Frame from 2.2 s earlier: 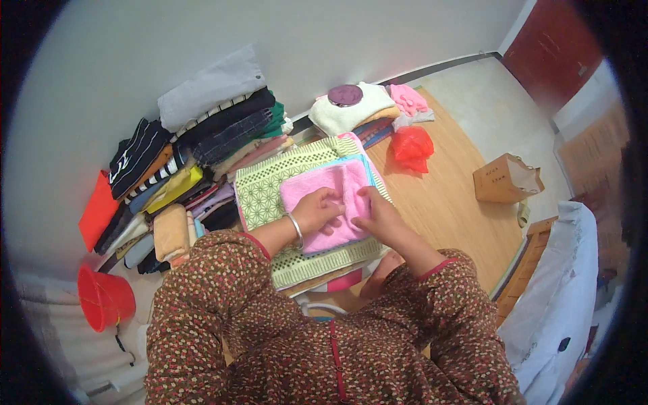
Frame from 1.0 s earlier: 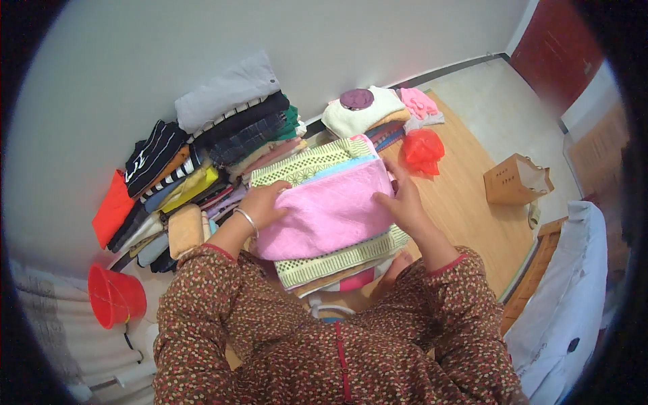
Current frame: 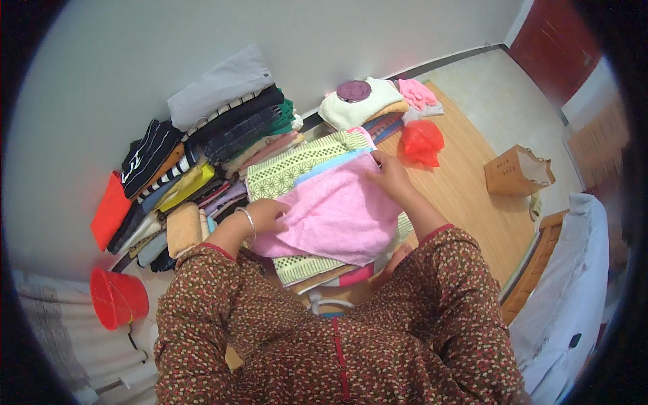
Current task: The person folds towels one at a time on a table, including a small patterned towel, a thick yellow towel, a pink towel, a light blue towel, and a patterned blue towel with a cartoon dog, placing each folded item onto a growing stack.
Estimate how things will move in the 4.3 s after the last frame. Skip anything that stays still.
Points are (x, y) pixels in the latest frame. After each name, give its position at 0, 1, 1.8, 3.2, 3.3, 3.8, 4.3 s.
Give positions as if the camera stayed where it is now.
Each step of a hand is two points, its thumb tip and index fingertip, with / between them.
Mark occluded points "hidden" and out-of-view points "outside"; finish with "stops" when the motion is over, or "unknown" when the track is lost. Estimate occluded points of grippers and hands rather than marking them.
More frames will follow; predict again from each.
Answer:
pink towel: (332, 215) (332, 220) (321, 201) (321, 200) stops
left hand: (285, 228)/(284, 220) (271, 224)/(272, 208) (226, 207)/(232, 199) (226, 196)/(231, 188) stops
right hand: (369, 173)/(370, 157) (402, 188)/(397, 179) (375, 206)/(369, 187) (363, 251)/(355, 245) (363, 260)/(353, 251) (361, 265)/(342, 261) (364, 260)/(351, 253)

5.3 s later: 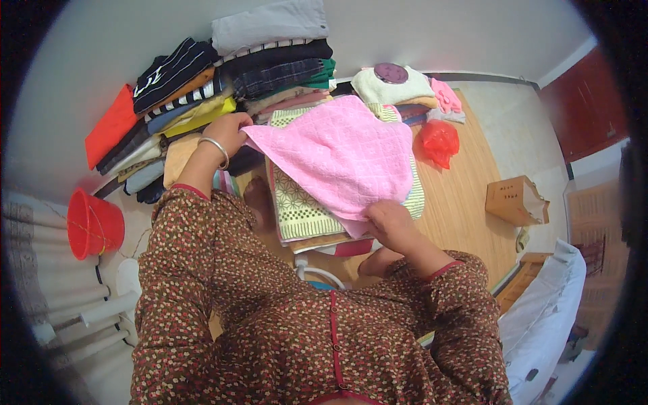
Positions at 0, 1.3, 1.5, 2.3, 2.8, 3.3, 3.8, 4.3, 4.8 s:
pink towel: (340, 160) (416, 82) (419, 115) (428, 148) (413, 84) (352, 181) (350, 157) (350, 158) (348, 153)
left hand: (244, 133)/(248, 127) (204, 9)/outside (218, 22)/(216, 6) (237, 116)/(227, 91) (239, 40)/(245, 6) (258, 227)/(266, 221) (290, 129)/(290, 131) (291, 148)/(294, 157) (290, 138)/(298, 146)
right hand: (372, 228)/(368, 218) (574, 124)/(563, 115) (561, 115)/(550, 111) (559, 142)/(550, 136) (535, 114)/(531, 106) (440, 229)/(439, 225) (416, 136)/(413, 136) (412, 150)/(410, 155) (405, 164)/(398, 171)

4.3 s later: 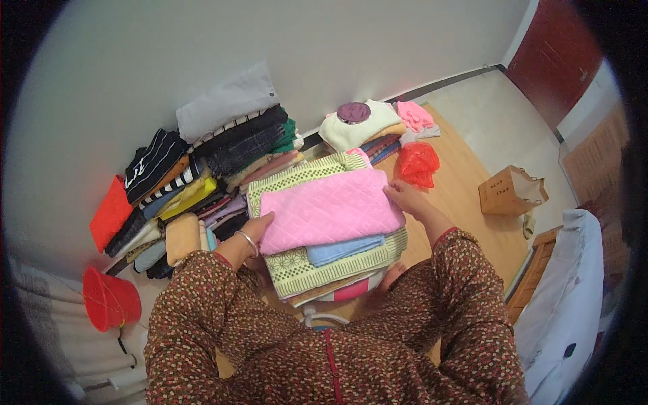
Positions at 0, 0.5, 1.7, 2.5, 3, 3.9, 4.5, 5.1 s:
pink towel: (330, 210) (326, 206) (344, 214) (316, 224) (318, 224) (341, 215) stops
left hand: (275, 212)/(280, 219) (270, 205)/(280, 209) (282, 216)/(299, 216) (280, 218)/(296, 217) (285, 215)/(299, 213) (338, 215)/(343, 207) (348, 228)/(360, 209) (360, 233)/(366, 205)
right hand: (386, 186)/(387, 190) (382, 202)/(380, 209) (400, 199)/(401, 175) (337, 233)/(332, 215) (322, 244)/(318, 213) (363, 230)/(359, 218) (359, 242)/(365, 227) (371, 233)/(376, 221)

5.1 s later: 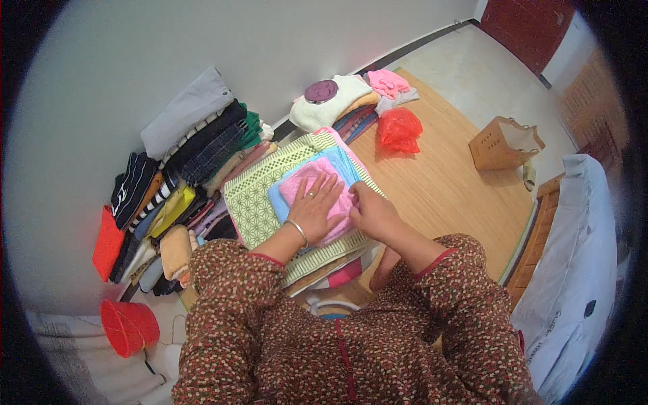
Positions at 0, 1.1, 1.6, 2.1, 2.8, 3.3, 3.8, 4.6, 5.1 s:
pink towel: (317, 200) (294, 196) (281, 204) (168, 228) (175, 245) (184, 244) stops
left hand: (341, 214)/(342, 184) (277, 187)/(282, 171) (253, 162)/(259, 160) (155, 236)/(164, 222) (164, 240)/(174, 239) (171, 242)/(176, 244) (172, 242)/(172, 246) (198, 241)/(188, 230) (188, 236)/(182, 228)
right hand: (352, 212)/(356, 198) (301, 189)/(311, 152) (296, 202)/(298, 179) (285, 183)/(286, 174) (308, 202)/(306, 191) (296, 209)/(295, 201) (297, 210)/(295, 204) (299, 213)/(297, 209) (299, 213)/(297, 209)

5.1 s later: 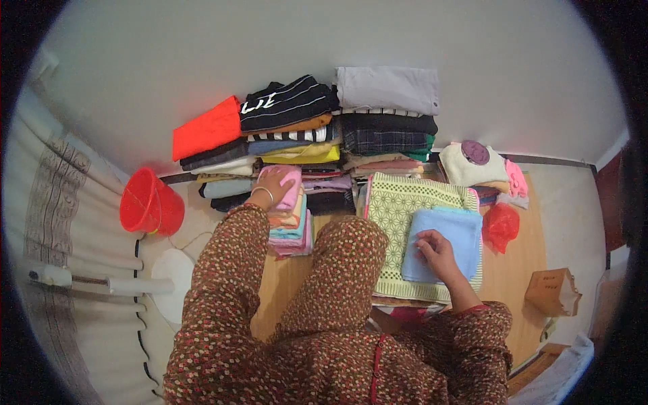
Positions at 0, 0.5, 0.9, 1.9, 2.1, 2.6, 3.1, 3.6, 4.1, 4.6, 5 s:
light blue towel: (443, 245) (443, 245) (446, 245) (408, 238) (421, 239) (422, 238) (424, 240) (431, 242) (450, 227) (444, 227) (440, 226)
left hand: (288, 183)/(285, 170) (368, 180)/(376, 158) (428, 252)/(430, 249) (340, 212)/(340, 175) (371, 222)/(383, 201) (393, 257)/(400, 248) (401, 232)/(398, 231) (406, 226)/(405, 222) (372, 168)/(381, 160) (380, 160)/(383, 140) (413, 270)/(429, 267)
right hand: (419, 242)/(418, 238) (475, 253)/(476, 243) (464, 265)/(469, 263) (457, 269)/(460, 252) (461, 262)/(462, 252) (464, 269)/(469, 264) (464, 275)/(465, 262) (477, 246)/(473, 245) (531, 236)/(529, 228) (517, 227)/(515, 225) (510, 224)/(503, 225)

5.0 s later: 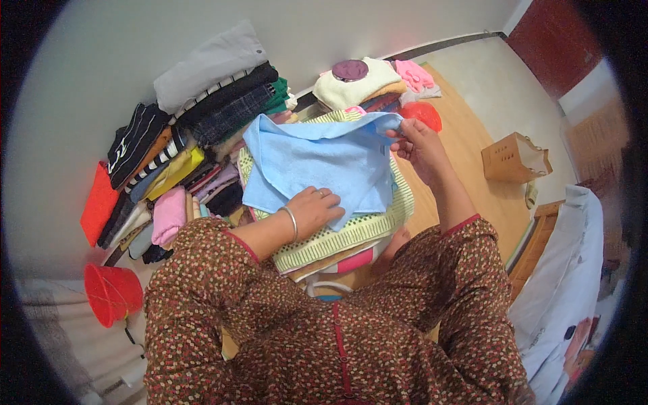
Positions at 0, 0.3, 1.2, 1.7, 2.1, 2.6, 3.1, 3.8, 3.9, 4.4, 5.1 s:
light blue towel: (319, 167) (322, 168) (312, 163) (330, 168) (347, 161) (331, 56) (322, 202) (329, 171) (325, 169) stops
left hand: (326, 222)/(341, 211) (327, 219)/(337, 212) (346, 185)/(344, 177) (305, 192)/(306, 184) (199, 193)/(184, 184) (150, 78)/(146, 75) (243, 268)/(240, 263) (254, 153)/(257, 155) (252, 151)/(256, 154) (306, 177)/(302, 152) (271, 179)/(255, 163)
right hand: (405, 122)/(399, 127) (406, 127)/(398, 128) (377, 151)/(369, 149) (416, 143)/(412, 136) (487, 109)/(480, 104) (489, 41)/(481, 42) (433, 230)/(428, 224) (391, 138)/(389, 138) (391, 133)/(387, 133) (337, 174)/(337, 147) (397, 167)/(401, 169)

